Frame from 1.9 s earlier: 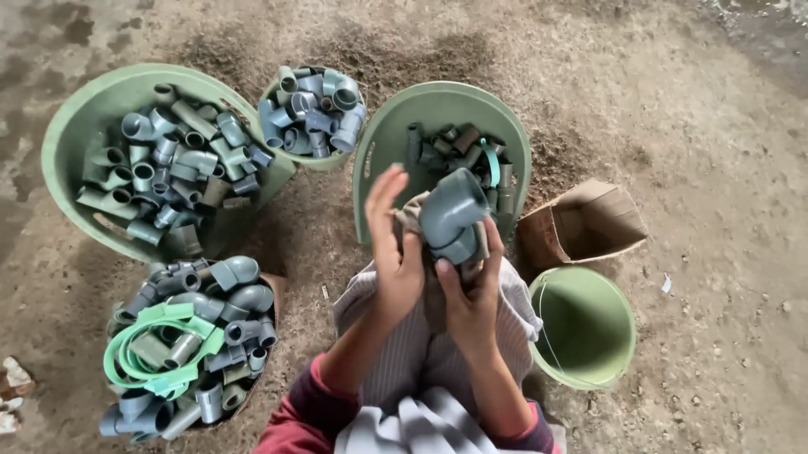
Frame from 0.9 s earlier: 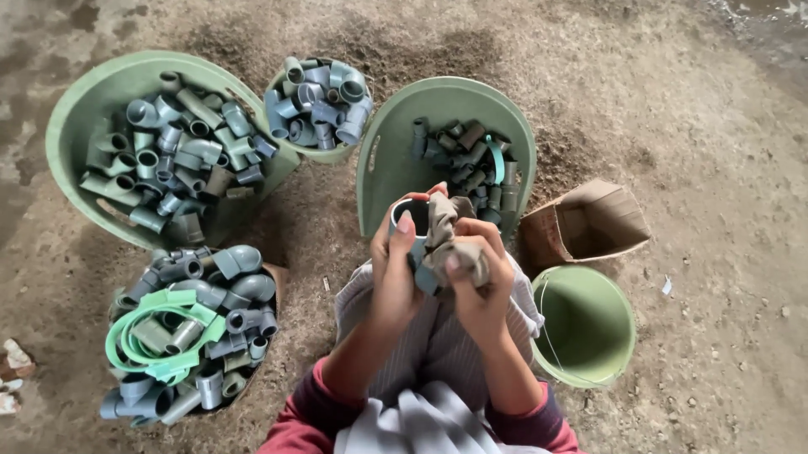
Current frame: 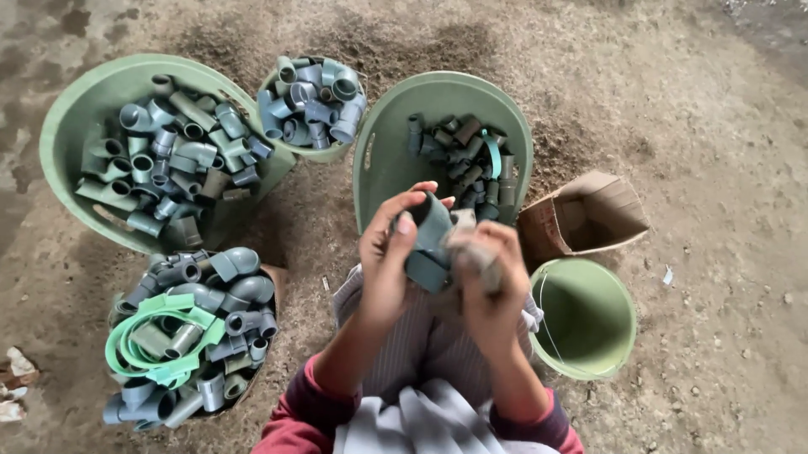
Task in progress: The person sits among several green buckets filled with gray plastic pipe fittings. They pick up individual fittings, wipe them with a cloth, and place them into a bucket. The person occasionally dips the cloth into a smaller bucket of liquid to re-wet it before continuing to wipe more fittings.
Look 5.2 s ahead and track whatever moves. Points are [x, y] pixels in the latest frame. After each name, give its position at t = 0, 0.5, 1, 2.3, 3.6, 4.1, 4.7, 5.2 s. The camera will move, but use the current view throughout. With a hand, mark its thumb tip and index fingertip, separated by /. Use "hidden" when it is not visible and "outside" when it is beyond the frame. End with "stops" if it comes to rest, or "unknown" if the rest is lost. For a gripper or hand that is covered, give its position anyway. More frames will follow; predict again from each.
large gray-blue pipe elbow: [428, 242] [430, 248] [440, 257] [417, 246] [385, 202] [407, 204] [429, 211] [399, 206]
gray-brown wiping cloth: [470, 255] [459, 235] [470, 216] [461, 239] [428, 226] [459, 235] [450, 275] [490, 222]
left hand: [407, 218]/[423, 200] [405, 228]/[422, 190] [413, 272]/[436, 270] [393, 261]/[395, 266] [381, 239]/[394, 245] [391, 229]/[412, 252] [395, 234]/[407, 256] [363, 207]/[382, 236]
right hand: [461, 257]/[459, 244] [475, 263]/[435, 232] [482, 210]/[454, 240] [477, 232]/[464, 267] [427, 268]/[402, 245] [461, 204]/[450, 204] [446, 224]/[437, 231] [502, 211]/[495, 214]

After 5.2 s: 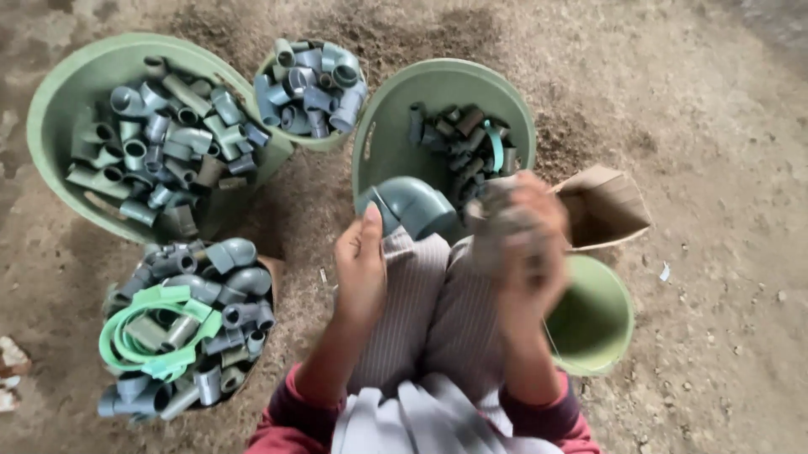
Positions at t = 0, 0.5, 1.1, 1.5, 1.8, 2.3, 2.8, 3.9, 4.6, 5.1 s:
large gray-blue pipe elbow: [408, 206] [422, 227] [423, 230] [433, 236] [427, 230] [437, 238] [420, 233] [418, 267] [424, 256] [430, 286]
gray-brown wiping cloth: [502, 227] [468, 237] [466, 259] [494, 262] [491, 246] [490, 267] [446, 264] [452, 236] [488, 256] [464, 301]
left hand: [371, 206]/[390, 236] [396, 239]/[419, 264] [395, 246]/[413, 284] [393, 248]/[412, 285] [385, 241]/[410, 275] [397, 245]/[412, 229] [377, 239]/[408, 195] [383, 235]/[411, 216] [381, 238]/[416, 220] [429, 355]/[436, 251]
right hand: [516, 217]/[508, 219] [479, 244]/[469, 205] [465, 247]/[456, 236] [483, 265]/[488, 261] [468, 300]/[490, 226] [492, 274]/[485, 234] [442, 283]/[424, 286] [455, 267]/[423, 256] [531, 260]/[502, 271] [455, 287]/[440, 259]

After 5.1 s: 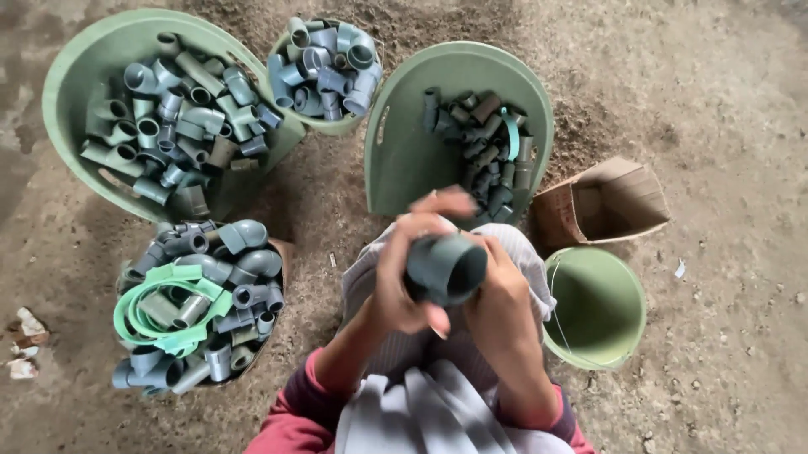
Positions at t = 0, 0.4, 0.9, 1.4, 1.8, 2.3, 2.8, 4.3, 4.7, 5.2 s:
large gray-blue pipe elbow: [444, 267] [381, 231] [188, 293] [123, 383] [132, 389] [152, 396] [181, 387] [73, 335] [102, 309] hidden
gray-brown wiping cloth: [477, 284] [440, 257] [257, 289] [174, 372] [201, 364] [207, 358] [213, 366] [227, 350] [209, 356] [465, 183]
left hand: [445, 337]/[453, 230] [407, 245]/[357, 209] [176, 308]/[131, 288] [138, 394]/[104, 396] [163, 375]/[102, 390] [177, 380]/[113, 412] [204, 375]/[153, 385] [63, 329]/[53, 335] [102, 298]/[115, 299] [202, 202]/[208, 191]
right hand: [468, 269]/[453, 240] [438, 267]/[441, 258] [237, 281]/[240, 278] [167, 388]/[179, 362] [198, 372]/[209, 354] [200, 369]/[212, 344] [209, 376]/[220, 354] [218, 362]/[230, 333] [195, 365]/[214, 338] [479, 163]/[483, 145]

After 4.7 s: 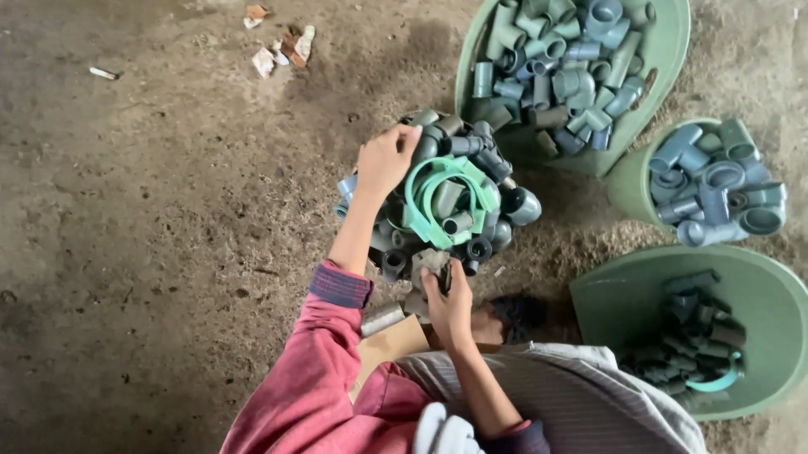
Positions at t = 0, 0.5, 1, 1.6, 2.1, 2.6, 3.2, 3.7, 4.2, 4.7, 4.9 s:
gray-brown wiping cloth: [432, 269] outside [696, 382] outside outside outside outside outside outside outside outside
left hand: [422, 134]/[415, 139] [674, 246]/[678, 240] [699, 357]/[702, 336] outside outside outside outside outside outside outside outside
right hand: [425, 266]/[442, 257] outside [720, 378]/[720, 377] outside outside outside outside outside outside outside outside

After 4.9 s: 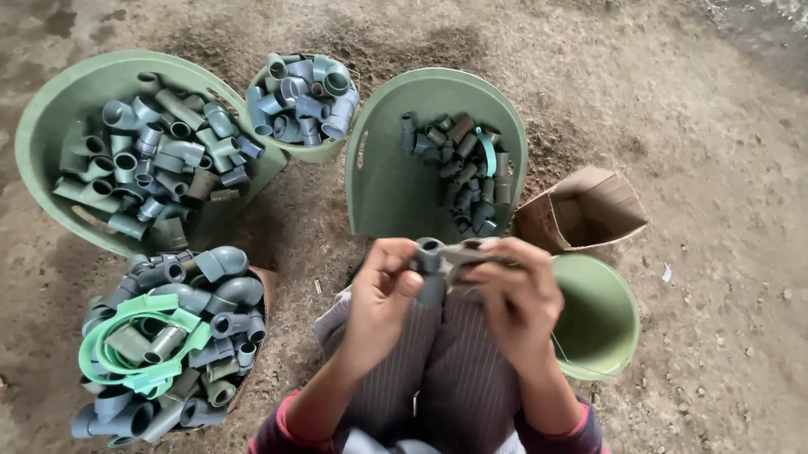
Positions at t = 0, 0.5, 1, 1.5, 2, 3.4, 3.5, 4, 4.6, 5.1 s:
gray-brown wiping cloth: [471, 262] [461, 261] [457, 260] [462, 279] [451, 271] [478, 267] [475, 269] [480, 267] [483, 277] [449, 287]
small gray threaded pipe adapter: [429, 269] [433, 269] [438, 276] [432, 275] [427, 280] [450, 266] [453, 262] [445, 254] [433, 253] [413, 254]
left hand: [411, 275]/[413, 245] [422, 279]/[433, 242] [431, 286]/[433, 257] [418, 293]/[427, 277] [431, 304]/[438, 269] [450, 290]/[438, 251] [449, 281]/[440, 245] [450, 273]/[440, 235] [416, 260]/[425, 214] [419, 269]/[414, 230]
right hand: [482, 267]/[472, 274] [462, 265]/[455, 266] [468, 256]/[457, 263] [450, 314]/[442, 307] [465, 275]/[456, 283] [498, 271]/[472, 279] [490, 265]/[486, 265] [487, 251]/[485, 247] [493, 285]/[503, 269] [452, 296]/[429, 289]

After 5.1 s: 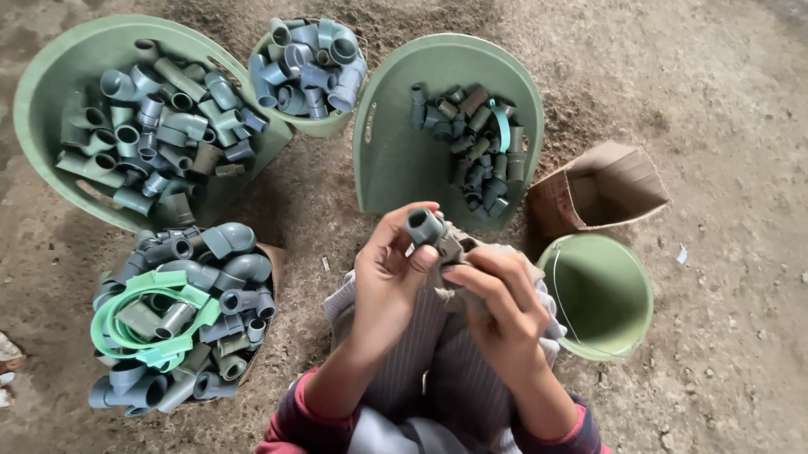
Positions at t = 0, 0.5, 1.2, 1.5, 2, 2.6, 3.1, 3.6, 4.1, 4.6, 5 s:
gray-brown wiping cloth: [467, 267] [483, 268] [481, 267] [475, 260] [477, 269] [466, 318] [472, 276] [466, 296] [483, 284] [465, 327] [499, 281]
small gray threaded pipe adapter: [428, 232] [441, 248] [434, 247] [434, 242] [437, 260] [416, 235] [416, 241] [420, 256] [426, 262] [430, 305] [420, 296]
left hand: [435, 248]/[430, 207] [453, 263]/[452, 218] [433, 253]/[435, 217] [420, 241]/[430, 200] [428, 258]/[434, 229] [389, 243]/[393, 204] [388, 252]/[393, 215] [397, 270]/[395, 229] [405, 275]/[405, 237] [407, 315]/[430, 296] [429, 315]/[414, 271]
right hand: [470, 276]/[446, 270] [469, 267]/[477, 259] [464, 268]/[458, 254] [459, 256]/[453, 242] [471, 260]/[466, 245] [472, 286]/[456, 276] [454, 283]/[456, 254] [453, 303]/[455, 274] [457, 290]/[504, 267] [446, 316]/[437, 311] [511, 274]/[508, 237]

